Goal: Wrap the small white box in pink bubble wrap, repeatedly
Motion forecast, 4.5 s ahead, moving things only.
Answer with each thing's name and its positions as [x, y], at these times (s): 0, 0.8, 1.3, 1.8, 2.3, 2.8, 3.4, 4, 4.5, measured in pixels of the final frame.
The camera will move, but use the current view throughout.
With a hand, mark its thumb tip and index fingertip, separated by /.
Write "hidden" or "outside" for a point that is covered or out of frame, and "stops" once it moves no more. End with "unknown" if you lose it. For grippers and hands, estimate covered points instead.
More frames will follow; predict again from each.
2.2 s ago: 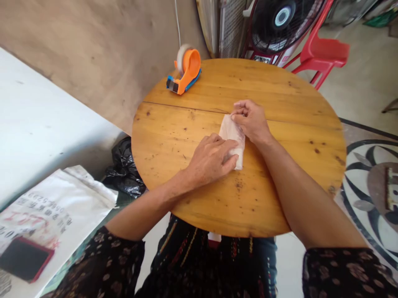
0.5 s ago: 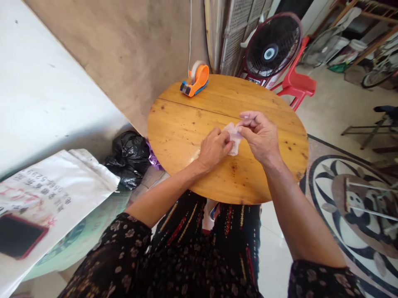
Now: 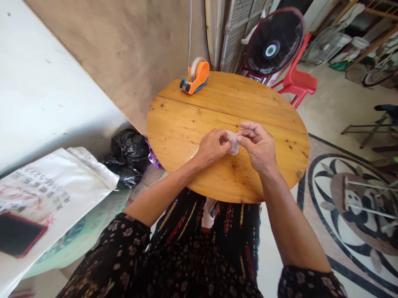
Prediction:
pink bubble wrap sheet: [232, 142] [229, 143] [228, 144] [229, 145] [232, 144] [232, 153] [233, 149] [229, 144] [230, 141]
small white box with red logo: hidden hidden hidden hidden hidden [232, 152] [234, 149] [230, 142] [231, 138]
left hand: [229, 143]/[226, 144] [224, 143]/[223, 141] [224, 151]/[232, 138] [227, 149]/[231, 140] [227, 152]/[233, 136] [234, 157]/[232, 151] [234, 149]/[223, 150] [234, 133]/[233, 130] [228, 132]/[226, 124]
right hand: [237, 137]/[241, 126] [234, 151]/[233, 142] [231, 150]/[230, 142] [231, 151]/[230, 144] [231, 155]/[227, 150] [242, 153]/[241, 146] [232, 156]/[237, 134] [232, 133]/[235, 120] [239, 130]/[243, 120]

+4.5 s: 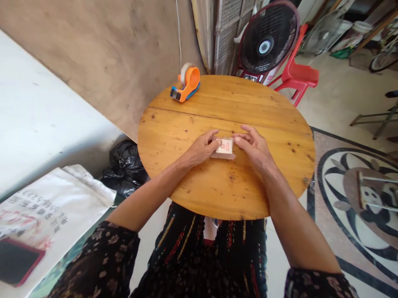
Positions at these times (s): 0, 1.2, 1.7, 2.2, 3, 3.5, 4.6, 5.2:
left hand: [221, 141]/[219, 131] [225, 148]/[225, 148] stops
right hand: [232, 139]/[236, 126] [229, 144]/[233, 132] [231, 140]/[230, 130] [226, 135]/[228, 136] [227, 133]/[228, 139] [228, 137]/[226, 142] [238, 137]/[232, 137] [233, 144]/[222, 145]

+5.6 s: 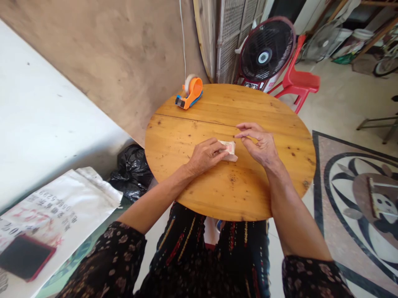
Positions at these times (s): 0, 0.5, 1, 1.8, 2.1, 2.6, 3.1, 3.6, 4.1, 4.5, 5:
left hand: [227, 152]/[225, 150] [227, 152]/[226, 150] [226, 152]/[226, 149] [228, 152]/[228, 148] [227, 152]/[228, 149] [225, 152]/[228, 148] [226, 152]/[227, 148] [220, 153]/[219, 148] [220, 153]/[220, 150] [212, 149]/[213, 144] [221, 155]/[223, 137]
right hand: [242, 140]/[233, 140] [245, 139]/[236, 138] [239, 143]/[231, 137] [231, 146]/[225, 137] [230, 146]/[225, 137] [235, 145]/[226, 136] [238, 144]/[227, 140] [236, 144]/[226, 139] [239, 141]/[231, 138] [244, 137]/[240, 131] [231, 154]/[228, 135]

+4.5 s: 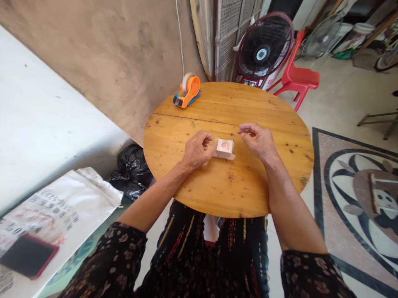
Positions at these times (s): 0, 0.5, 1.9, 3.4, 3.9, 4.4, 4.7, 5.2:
left hand: [209, 147]/[211, 143] [219, 153]/[220, 135] [218, 155]/[225, 135] [220, 151]/[216, 150] [220, 151]/[216, 150] [223, 150]/[215, 151] [222, 151]/[215, 151] [223, 153]/[216, 151]
right hand: [242, 134]/[237, 129] [228, 152]/[226, 133] [228, 150]/[223, 137] [224, 143]/[223, 145] [227, 140]/[224, 144] [227, 140]/[225, 144] [229, 136]/[227, 139] [234, 131]/[233, 135]

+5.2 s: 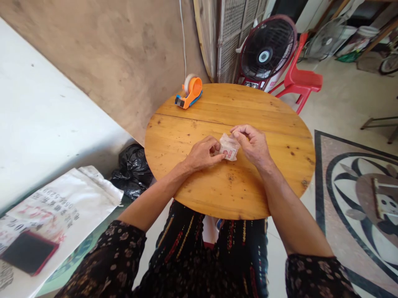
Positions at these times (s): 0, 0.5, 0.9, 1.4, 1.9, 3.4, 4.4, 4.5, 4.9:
pink bubble wrap sheet: [229, 147] [229, 148] [232, 146] [232, 146] [233, 149] [232, 141] [238, 148] [238, 148] [233, 147]
small white box with red logo: [228, 151] [226, 153] [226, 154] [225, 156] [226, 160] [226, 155] stops
left hand: [224, 155]/[217, 152] [223, 157]/[217, 152] [223, 157]/[221, 148] [223, 161]/[225, 150] [222, 167]/[225, 152] [222, 162]/[227, 148] [228, 159]/[225, 143] [227, 157]/[224, 145] [213, 146]/[214, 142]
right hand: [235, 133]/[234, 136] [239, 130]/[237, 135] [248, 126]/[246, 130] [246, 128]/[244, 132] [247, 128]/[245, 132] [228, 144]/[229, 143] [252, 138]/[250, 138] [247, 140]/[246, 139] [241, 140]/[237, 140]

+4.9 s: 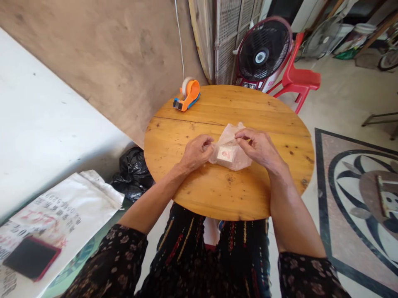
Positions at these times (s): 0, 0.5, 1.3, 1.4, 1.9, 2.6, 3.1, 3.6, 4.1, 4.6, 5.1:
pink bubble wrap sheet: [231, 148] [228, 147] [227, 148] [226, 146] [228, 146] [227, 145] [229, 150] [231, 147] [229, 146] [230, 151] [224, 157]
left hand: [211, 147]/[212, 144] [205, 144]/[205, 145] [204, 143]/[205, 141] [203, 143]/[205, 142] [204, 146]/[212, 145] [203, 144]/[205, 146] [208, 145]/[213, 144] [208, 157]/[220, 139] [207, 155]/[215, 153] [213, 149]/[213, 151] [213, 153]/[216, 154]
right hand: [239, 140]/[234, 140] [239, 143]/[234, 143] [238, 141]/[231, 137] [238, 141]/[231, 136] [234, 140]/[227, 136] [233, 139]/[231, 146] [231, 139]/[224, 141] [232, 137]/[231, 147] [232, 137]/[234, 148] [235, 134]/[237, 145] [234, 139]/[233, 147]

